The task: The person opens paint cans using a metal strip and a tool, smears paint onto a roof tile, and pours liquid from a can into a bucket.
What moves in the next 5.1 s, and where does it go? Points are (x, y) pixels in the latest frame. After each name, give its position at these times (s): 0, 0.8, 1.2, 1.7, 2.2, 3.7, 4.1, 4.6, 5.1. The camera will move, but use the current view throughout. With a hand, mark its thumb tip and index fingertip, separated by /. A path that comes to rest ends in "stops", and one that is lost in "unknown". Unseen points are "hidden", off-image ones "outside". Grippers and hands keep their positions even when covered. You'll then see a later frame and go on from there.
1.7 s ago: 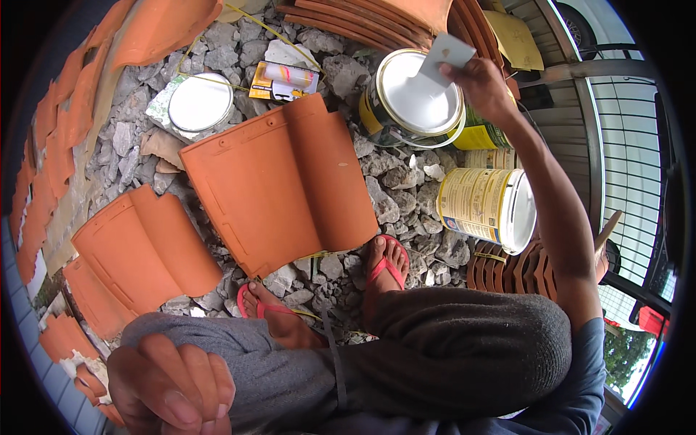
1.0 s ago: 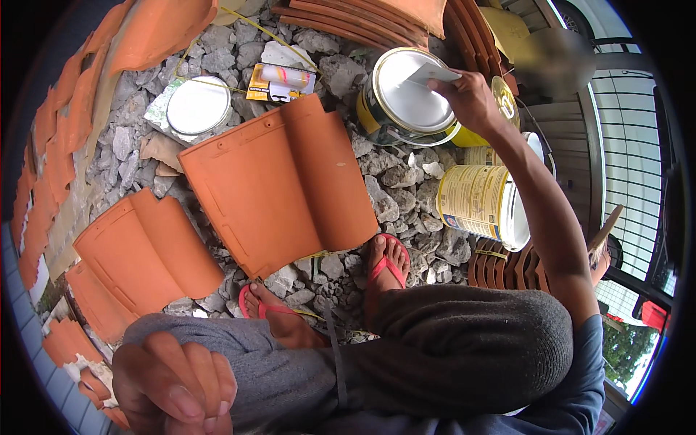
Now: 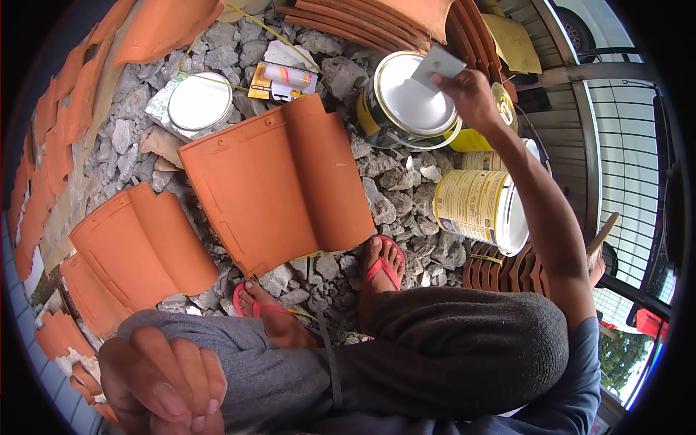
flat grey metal strip: (435, 70) (438, 75) (490, 55) (434, 69) (484, 51) (439, 65) (485, 52) (434, 83) (458, 60)
left hand: outside/(170, 405) outside/(180, 410) outside/(187, 401) outside/(191, 395) outside/(203, 400) outside/(195, 411) outside/(184, 400) stops
right hand: (432, 77)/(431, 73) (432, 81)/(434, 83) (539, 40)/(542, 68) (431, 78)/(436, 79) (517, 47)/(511, 51) (432, 72)/(430, 74) (528, 42)/(523, 58) (431, 90)/(430, 89) (467, 65)/(462, 62)

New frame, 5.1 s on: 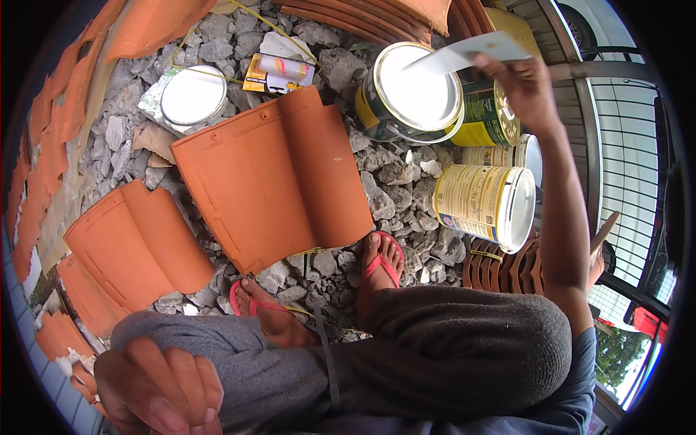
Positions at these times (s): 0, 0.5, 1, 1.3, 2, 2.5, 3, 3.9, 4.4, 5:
flat grey metal strip: (465, 53) (471, 64) (435, 78) (458, 68) (433, 69) (429, 82) (415, 67) (439, 79) hidden hidden
left hand: outside/(176, 422) outside/(182, 427) outside outside (276, 149)/(293, 113) (341, 168)/(344, 136) (333, 215)/(352, 185) (360, 117)/(386, 92) (303, 171)/(319, 139) (303, 185)/(314, 147)
right hand: (475, 59)/(470, 56) (490, 52)/(487, 67) (433, 85)/(438, 84) (474, 61)/(466, 60) (439, 64)/(434, 66) (455, 55)/(448, 57) (424, 70)/(426, 67) (467, 46)/(462, 52) stops

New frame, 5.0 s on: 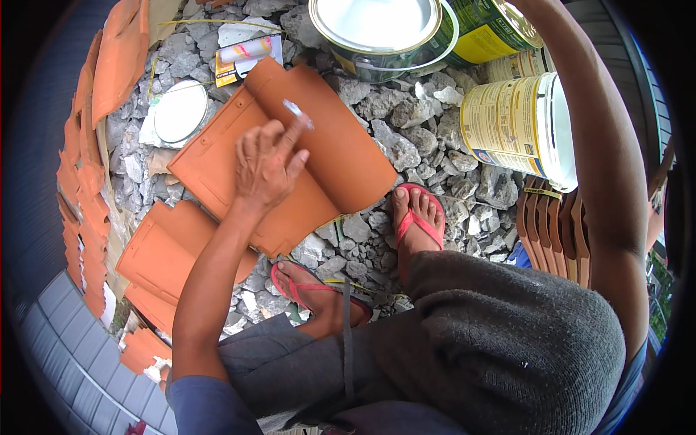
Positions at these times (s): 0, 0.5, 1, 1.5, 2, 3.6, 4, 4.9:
left hand: (305, 156)/(300, 115) (314, 155)/(294, 113) (314, 165)/(295, 128) (318, 177)/(306, 128) (235, 182)/(237, 156) (262, 193)/(249, 148) stops
right hand: outside outside outside outside outside/(396, 9) unknown

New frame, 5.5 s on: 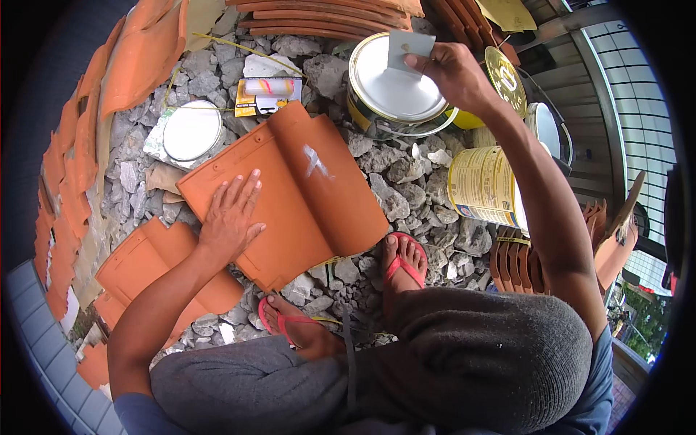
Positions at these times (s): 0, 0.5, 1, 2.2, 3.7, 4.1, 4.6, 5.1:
flat grey metal strip: (409, 54) (415, 24) (435, 48) (430, 32) stops
green and yellow can with gold top: (489, 89) (489, 89) (489, 89) (489, 89) (592, 162) (483, 227) (450, 224) (468, 228)
right hand: (405, 58)/(407, 58) (436, 9)/(430, 10) (432, 54)/(441, 63) (519, 69)/(511, 57) (653, 120)/(652, 122) (500, 249)/(502, 248) (454, 272)/(458, 258) (497, 228)/(503, 213)

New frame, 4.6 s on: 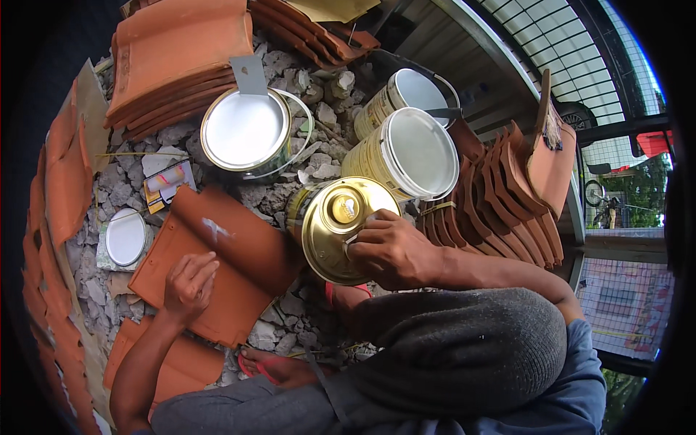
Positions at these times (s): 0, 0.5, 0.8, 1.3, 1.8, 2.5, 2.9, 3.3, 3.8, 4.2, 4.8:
green and yellow can with gold top: (343, 228) (351, 227) (352, 224) (309, 215) (303, 220) (283, 212) (288, 215) (278, 207) (276, 208) (282, 209) (303, 207)
left hand: (209, 274)/(214, 263) (334, 215)/(353, 186) (347, 214)/(354, 197) (279, 216)/(305, 184) (269, 228)/(284, 200) (247, 230)/(250, 202) (251, 235)/(258, 207) (244, 226)/(246, 190) (258, 223)/(228, 200) (253, 204)/(239, 205) (305, 243)/(300, 210)
right hand: (363, 269)/(357, 256) (384, 212)/(382, 195) (379, 214)/(374, 186) (334, 246)/(341, 187) (326, 263)/(331, 198) (319, 231)/(329, 190) (327, 228)/(328, 187) (322, 218)/(323, 179) (322, 218)/(323, 179) (321, 223)/(326, 180) (332, 236)/(339, 191)

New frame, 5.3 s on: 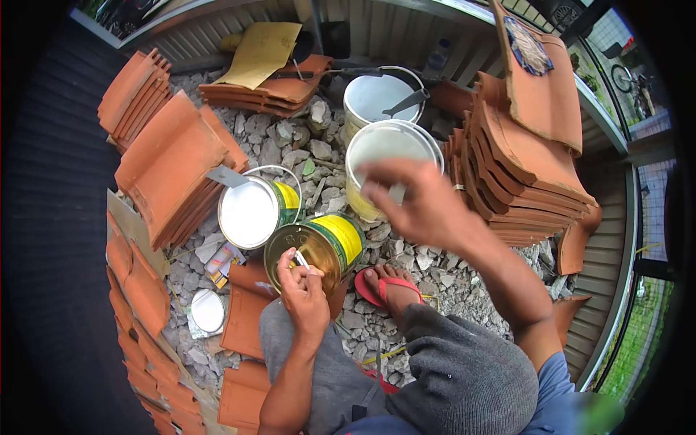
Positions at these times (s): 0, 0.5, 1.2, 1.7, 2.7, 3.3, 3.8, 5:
green and yellow can with gold top: (313, 252) (299, 269) (306, 262) (303, 263) (303, 263) (303, 263) (303, 263) (313, 255)
bent metal rod tool with black handle: (332, 72) (329, 73) outside (344, 237) (337, 239) (362, 252) (385, 252) (352, 256)
left hand: (317, 272)/(294, 252) (349, 287)/(315, 263) (360, 279)/(335, 252) (367, 292)/(345, 261) (354, 295)/(344, 265) (365, 316)/(354, 293) (371, 318)/(357, 295) (303, 269)/(286, 255)
right hand: (370, 189)/(363, 173) (355, 78)/(344, 67) (453, 7)/outside (409, 288)/(407, 274) (399, 268)/(391, 248) (397, 268)/(407, 280) (386, 267)/(393, 272) (388, 286)/(400, 276)

